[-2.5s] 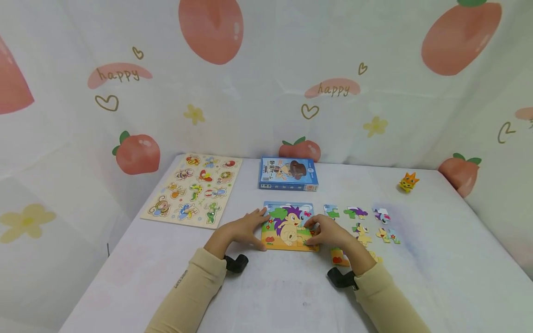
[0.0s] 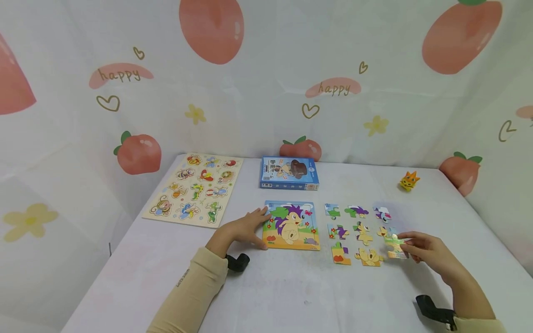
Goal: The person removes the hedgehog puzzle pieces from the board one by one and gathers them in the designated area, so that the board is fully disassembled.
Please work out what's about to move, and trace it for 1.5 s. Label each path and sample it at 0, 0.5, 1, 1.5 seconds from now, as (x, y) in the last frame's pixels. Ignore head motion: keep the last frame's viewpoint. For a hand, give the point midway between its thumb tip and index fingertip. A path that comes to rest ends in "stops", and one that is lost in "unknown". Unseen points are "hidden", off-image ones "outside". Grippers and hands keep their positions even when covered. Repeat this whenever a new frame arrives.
green and orange corner puzzle piece: (395, 246) (399, 253) stops
right hand: (398, 244) (403, 252) (400, 255) (402, 261)

